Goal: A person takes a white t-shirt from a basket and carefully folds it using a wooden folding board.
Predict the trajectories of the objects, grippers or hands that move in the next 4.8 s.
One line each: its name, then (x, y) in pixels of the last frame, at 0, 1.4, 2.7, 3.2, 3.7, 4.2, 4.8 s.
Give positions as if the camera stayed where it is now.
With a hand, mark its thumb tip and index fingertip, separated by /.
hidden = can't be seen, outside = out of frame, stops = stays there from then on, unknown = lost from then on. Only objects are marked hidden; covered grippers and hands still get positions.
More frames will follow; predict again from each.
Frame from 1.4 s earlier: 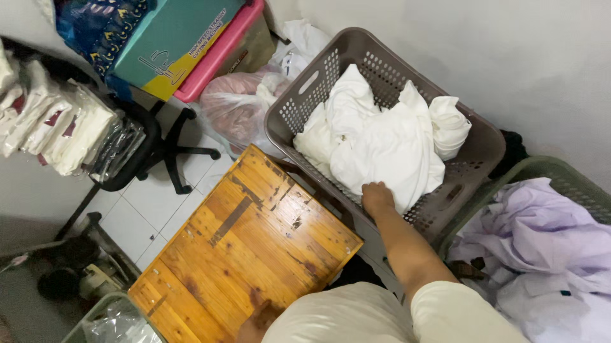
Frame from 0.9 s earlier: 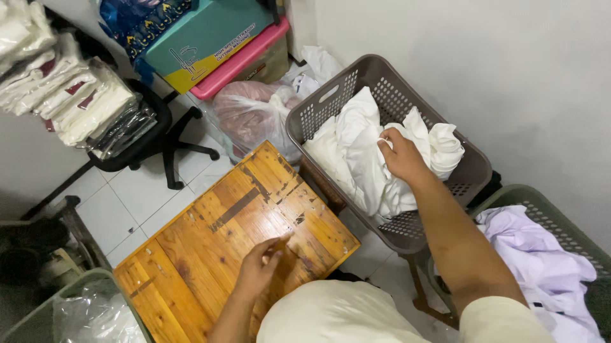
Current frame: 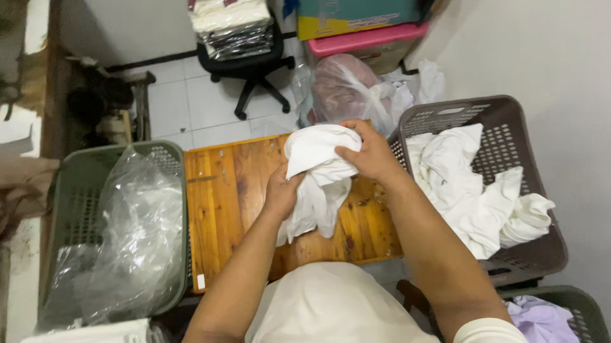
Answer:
white t-shirt: (318, 171) (266, 194) (253, 189) (252, 189) (232, 184) (238, 175) (286, 159)
left hand: (302, 169)/(303, 159) (208, 151)/(218, 154) (195, 191)/(201, 191) (184, 198)/(174, 203) (258, 161)/(262, 159) (223, 153)/(233, 146) (169, 163)/(170, 161)
right hand: (336, 151)/(340, 127) (285, 213)/(285, 204) (322, 225)/(326, 191) (328, 175)/(325, 170) (279, 176)/(292, 140) (301, 173)/(299, 171) (415, 85)/(418, 87)

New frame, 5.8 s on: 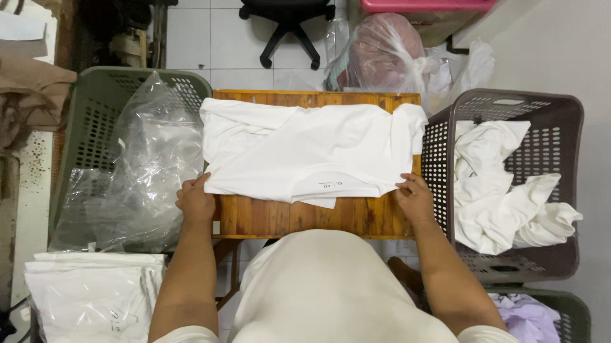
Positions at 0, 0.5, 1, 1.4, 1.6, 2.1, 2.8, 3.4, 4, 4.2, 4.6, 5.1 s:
white t-shirt: (310, 151) (306, 144) (311, 132) (319, 114) (323, 106) (302, 126) (303, 110) (287, 123) (298, 130) (298, 135) (303, 98) (300, 113)
left hand: (204, 186)/(208, 175) (216, 166)/(218, 157) (244, 113)/(243, 120) (285, 67)/(315, 67) (294, 64)/(329, 59) (264, 96)/(246, 68) (167, 88)/(135, 82) (301, 149)/(298, 133) (274, 160)/(278, 144) (279, 174)/(281, 162) (274, 120)/(275, 99) (268, 140)/(271, 133)
right hand: (398, 189)/(397, 186) (404, 129)/(408, 125) (346, 135)/(351, 117) (292, 178)/(306, 161) (286, 159)/(309, 142) (351, 120)/(354, 126) (421, 87)/(420, 88) (348, 120)/(344, 117) (347, 171)/(359, 162) (326, 186)/(345, 179) (374, 115)/(378, 112) (359, 139)/(355, 127)

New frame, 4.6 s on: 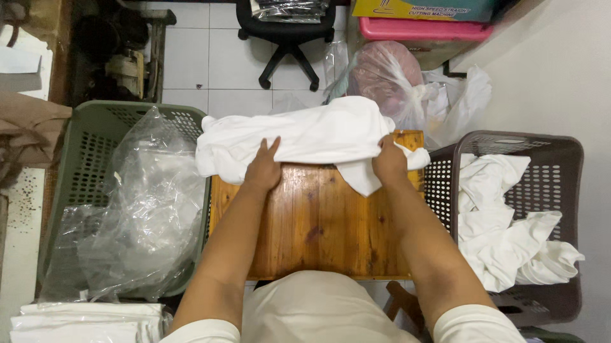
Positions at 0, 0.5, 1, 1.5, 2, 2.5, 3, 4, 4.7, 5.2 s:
white t-shirt: (305, 138) (302, 152) (304, 181) (304, 185) (286, 185) (302, 184) (300, 187) (311, 190) (309, 178) (337, 178)
left hand: (276, 162)/(277, 140) (269, 179)/(272, 171) (248, 232)/(256, 220) (230, 231)/(229, 226) (199, 241)/(204, 233) (217, 237)/(211, 228) (204, 249)/(204, 234) (212, 200)/(209, 191) (325, 234)/(328, 217) (332, 211)/(334, 205)
right hand: (377, 155)/(380, 151) (361, 179)/(357, 166) (381, 237)/(372, 212) (391, 251)/(378, 228) (370, 250)/(370, 240) (406, 235)/(400, 228) (405, 246)/(405, 235) (418, 219)/(408, 205) (394, 224)/(419, 212) (443, 218)/(448, 215)

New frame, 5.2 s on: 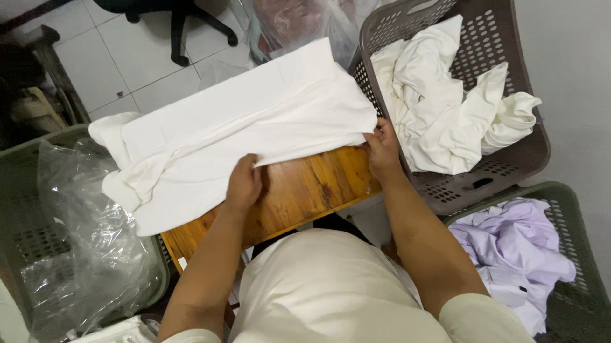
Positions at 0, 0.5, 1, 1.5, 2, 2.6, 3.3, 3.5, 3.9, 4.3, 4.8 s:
white t-shirt: (243, 133) (239, 134) (229, 126) (226, 124) (239, 131) (243, 135) (229, 142) (226, 146) (196, 155) (191, 148) (179, 155)
left hand: (261, 168)/(262, 160) (253, 171)/(252, 166) (231, 151)/(233, 149) (231, 148)/(232, 147) (260, 171)/(259, 171) (251, 187)/(252, 179) (154, 213)/(147, 213) (147, 215)/(151, 214) (140, 219)/(138, 213) (143, 210)/(149, 208) (140, 206)/(147, 207)
right hand: (365, 128)/(371, 122) (360, 107)/(368, 104) (314, 137)/(320, 147) (344, 100)/(347, 91) (357, 128)/(358, 111) (370, 132)/(370, 112) (252, 169)/(246, 158) (207, 181)/(201, 173) (155, 202)/(141, 184) (130, 171)/(124, 167) (125, 133)/(100, 113)

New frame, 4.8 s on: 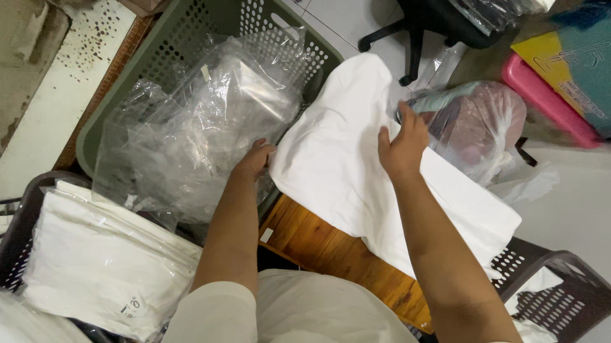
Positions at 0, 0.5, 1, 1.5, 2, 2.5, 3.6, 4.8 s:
white t-shirt: (382, 176) (381, 176) (374, 170) (373, 173) (377, 177) (372, 175) (373, 173) (394, 189)
left hand: (279, 147)/(266, 141) (269, 146)/(266, 146) (241, 133)/(230, 127) (227, 124)/(219, 124) (230, 119)/(232, 118) (236, 118)/(233, 112) (228, 127)/(229, 123) (189, 104)/(187, 92)
right hand: (387, 127)/(403, 102) (407, 177)/(416, 173) (420, 180)/(425, 178) (423, 187)/(440, 176) (422, 251)/(439, 245) (392, 155)/(400, 153) (454, 284)/(468, 292) (473, 303)/(481, 307)

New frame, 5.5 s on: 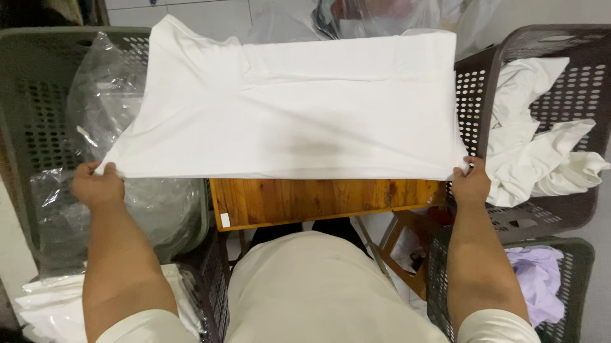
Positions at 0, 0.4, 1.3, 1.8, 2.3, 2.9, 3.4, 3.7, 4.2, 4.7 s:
white t-shirt: (291, 110) (295, 111) (336, 110) (339, 109) (339, 114) (321, 111) (312, 105) (316, 107) (325, 125) (321, 117)
left hand: (108, 165)/(102, 166) (124, 166)/(114, 164) (284, 160)/(275, 141) (321, 159)/(310, 135) (299, 165)/(287, 145) (196, 155)/(191, 168) (179, 162)/(177, 164) (172, 174)/(173, 174) (189, 217)/(183, 204) (189, 182)/(191, 191)
right hand: (459, 170)/(467, 162) (460, 166)/(467, 160) (464, 172)/(464, 174) (467, 113)/(467, 100) (448, 69)/(453, 65) (376, 145)/(378, 127) (428, 159)/(423, 153) (452, 155)/(450, 155) (450, 180)/(457, 163) (396, 185)/(392, 174)

